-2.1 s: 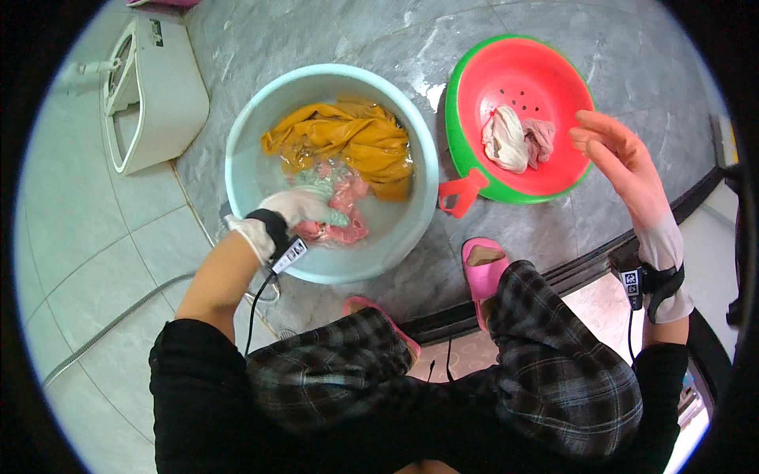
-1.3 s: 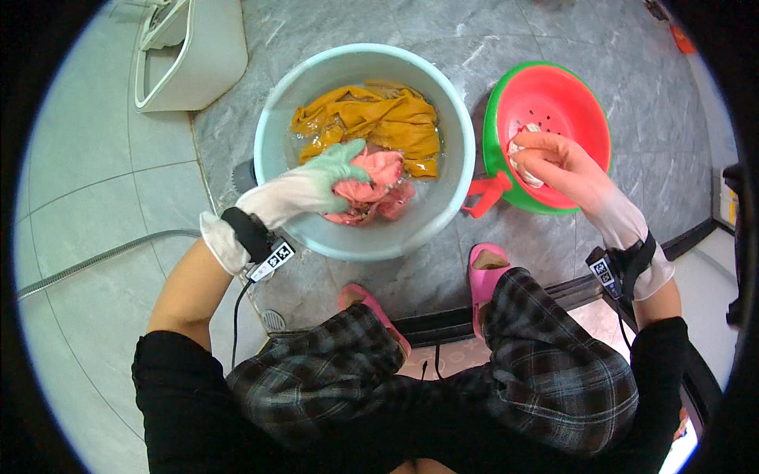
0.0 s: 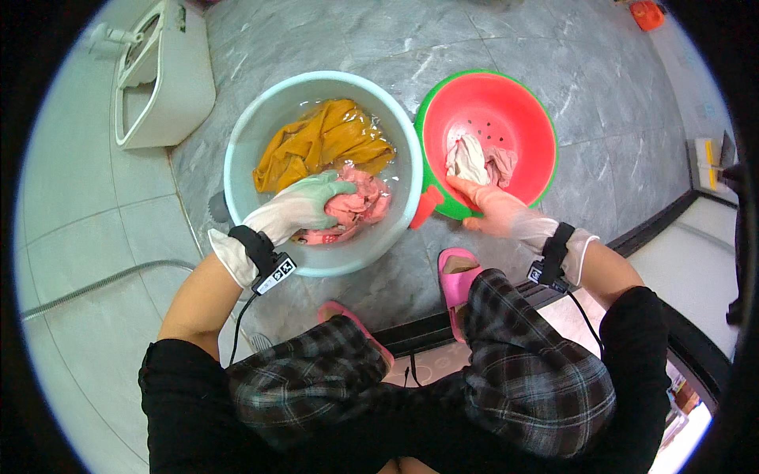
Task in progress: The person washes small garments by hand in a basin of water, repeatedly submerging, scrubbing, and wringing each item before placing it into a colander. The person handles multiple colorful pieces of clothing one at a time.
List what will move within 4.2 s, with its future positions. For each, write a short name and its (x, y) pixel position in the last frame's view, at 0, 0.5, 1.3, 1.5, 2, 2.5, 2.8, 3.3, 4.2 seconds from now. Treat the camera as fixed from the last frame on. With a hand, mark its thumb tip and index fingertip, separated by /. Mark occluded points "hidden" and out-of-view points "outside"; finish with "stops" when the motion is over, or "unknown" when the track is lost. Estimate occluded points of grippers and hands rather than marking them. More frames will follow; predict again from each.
pink patterned garment: (356, 204) (353, 203) (352, 204) (356, 212) (344, 207) (355, 192) (348, 192) (346, 189) (350, 183)
left hand: (339, 226)/(350, 191) (334, 238)/(350, 201) (313, 240)/(349, 198) (324, 237)/(358, 190) (344, 195)/(349, 174) (327, 218)/(331, 172) (310, 198)/(307, 181) (317, 198)/(310, 183) (311, 161)/(296, 150)
right hand: (470, 223)/(452, 179) (494, 223)/(458, 190) (491, 224)/(475, 193) (491, 218)/(483, 188) (501, 226)/(496, 195) (494, 206)/(486, 177) (498, 207)/(491, 179) (492, 201)/(487, 173) (503, 206)/(495, 177)

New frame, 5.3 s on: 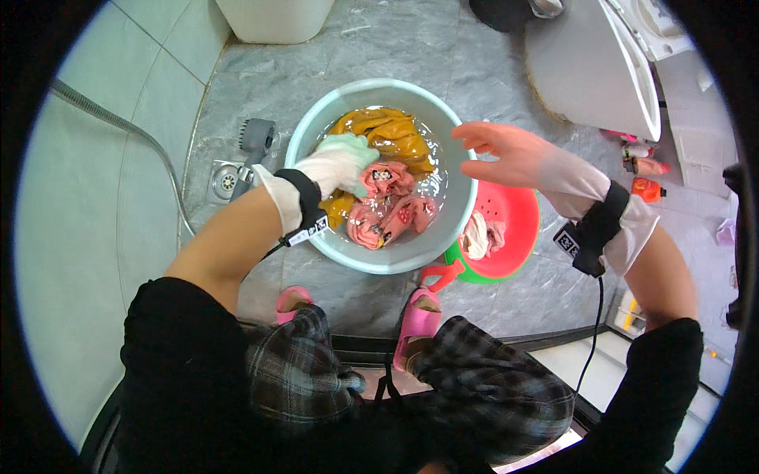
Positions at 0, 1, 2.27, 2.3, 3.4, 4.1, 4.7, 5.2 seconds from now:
pink patterned garment: (387, 205) (398, 190) (389, 212) (389, 211) (422, 156) (459, 158) (418, 148) (471, 187)
left hand: (359, 189)/(368, 161) (403, 156)/(431, 142) (362, 203)/(362, 193) (363, 199)/(362, 191) (435, 116)/(444, 88) (460, 70)/(424, 59) (408, 74)/(383, 61) (503, 121)/(462, 34)
right hand: (472, 168)/(459, 135) (418, 181)/(423, 128) (411, 205)/(409, 197) (414, 197)/(412, 189) (463, 117)/(451, 91) (497, 147)/(443, 70) (457, 102)/(434, 43) (496, 144)/(470, 116)

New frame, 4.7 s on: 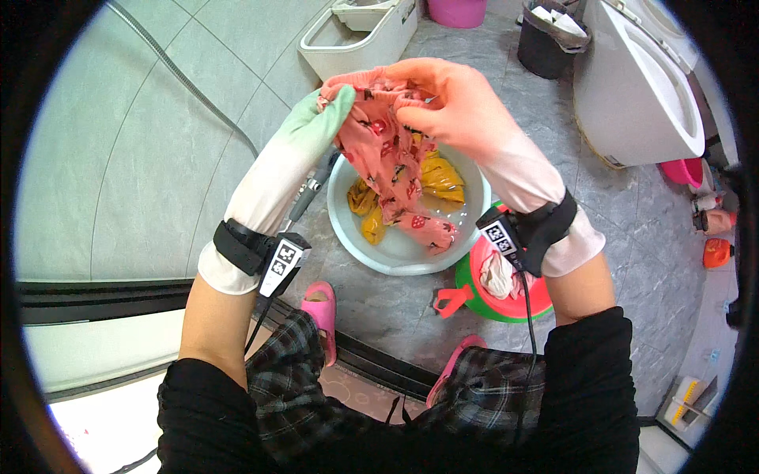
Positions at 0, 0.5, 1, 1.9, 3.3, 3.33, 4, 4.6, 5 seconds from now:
pink patterned garment: (385, 152) (403, 168) (392, 187) (419, 168) (409, 162) (409, 162) (401, 209) (425, 233) (424, 232)
left hand: (359, 97)/(367, 95) (403, 109)/(405, 64) (399, 162)/(414, 154) (410, 227)/(419, 224) (409, 141)/(431, 154) (410, 140)/(432, 152) (412, 190)/(437, 193) (423, 223)/(426, 208) (428, 215)/(430, 207)
right hand: (404, 112)/(387, 76) (398, 125)/(375, 109) (433, 164)/(438, 101) (437, 140)/(427, 125) (453, 138)/(458, 126) (450, 139)/(454, 126) (434, 177)/(407, 159) (437, 225)/(438, 215) (413, 235)/(419, 229)

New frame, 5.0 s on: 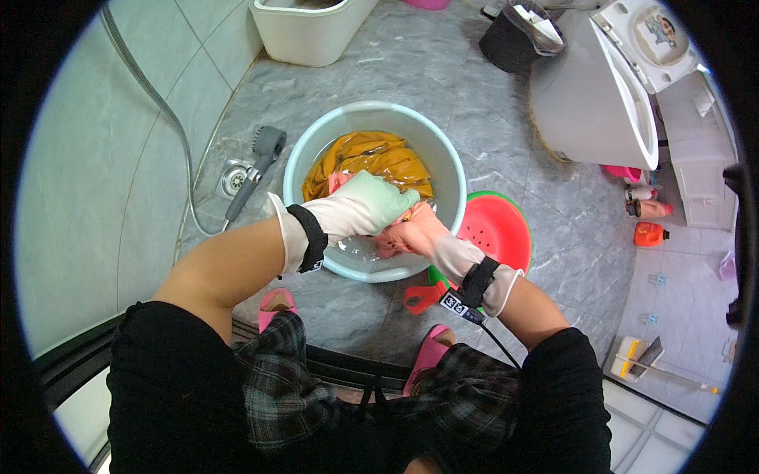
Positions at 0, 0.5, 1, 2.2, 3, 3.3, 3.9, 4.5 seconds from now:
pink patterned garment: (391, 229) (386, 222) (370, 222) (390, 230) (388, 229) (393, 227) (402, 202) (374, 229)
left hand: (397, 212)/(397, 202) (392, 194)/(392, 185) (400, 218)/(401, 227) (406, 198)/(401, 179) (400, 197)/(407, 171) (410, 204)/(428, 182) (415, 220)/(413, 223) (424, 230)/(428, 250)
right hand: (378, 232)/(384, 226) (394, 193)/(401, 181) (405, 197)/(392, 172) (419, 196)/(419, 192) (416, 200)/(417, 197) (407, 237)/(405, 227) (463, 192)/(451, 180) (438, 149)/(430, 180)

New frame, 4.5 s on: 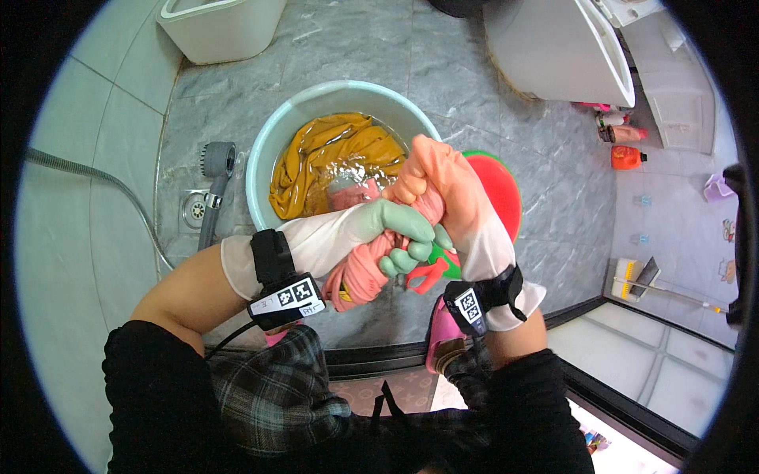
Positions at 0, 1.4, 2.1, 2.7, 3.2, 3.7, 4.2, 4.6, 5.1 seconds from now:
pink patterned garment: (374, 249) (366, 244) (391, 238) (386, 256) (344, 239) (323, 236) (401, 221) (447, 188) (393, 239)
left hand: (428, 236)/(434, 252) (391, 213)/(394, 199) (397, 224)/(418, 262) (418, 248)/(403, 260) (351, 188)/(356, 188) (320, 175)/(319, 162) (420, 197)/(415, 211) (431, 211)/(427, 218) (433, 218)/(430, 226)
right hand: (428, 143)/(423, 176) (372, 145)/(375, 172) (432, 216)/(386, 132) (371, 146)/(390, 183) (351, 127)/(344, 152) (341, 131)/(337, 142) (409, 111)/(405, 131) (499, 98)/(479, 122) (425, 193)/(412, 181)

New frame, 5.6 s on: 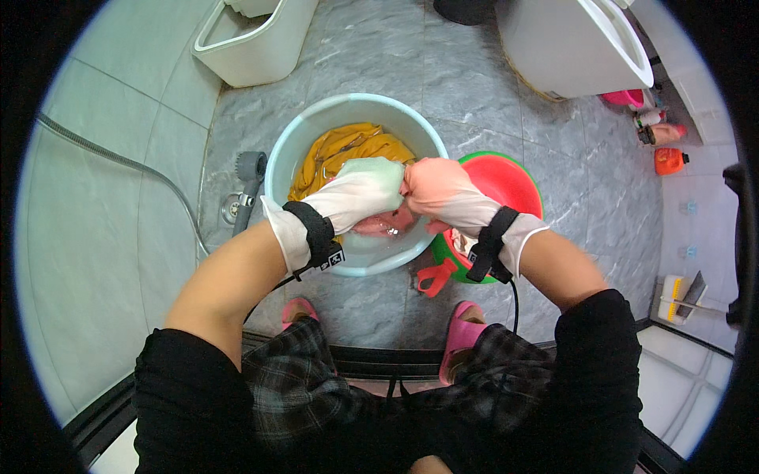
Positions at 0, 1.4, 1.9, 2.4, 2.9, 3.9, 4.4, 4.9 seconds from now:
pink patterned garment: (395, 213) (424, 205) (422, 201) (376, 238) (400, 208) (387, 221) (374, 235) (371, 249)
left hand: (399, 201)/(394, 195) (408, 216)/(396, 224) (413, 219)/(395, 225) (411, 225)/(414, 232) (404, 205)/(400, 199) (394, 197)/(396, 206) (389, 208)/(389, 217) (421, 226)/(416, 243)
right hand: (414, 201)/(405, 192) (465, 184)/(449, 179) (512, 196)/(521, 188) (418, 216)/(397, 184) (408, 196)/(429, 200) (403, 232)/(395, 193) (399, 217)/(368, 203) (392, 206)/(394, 195)

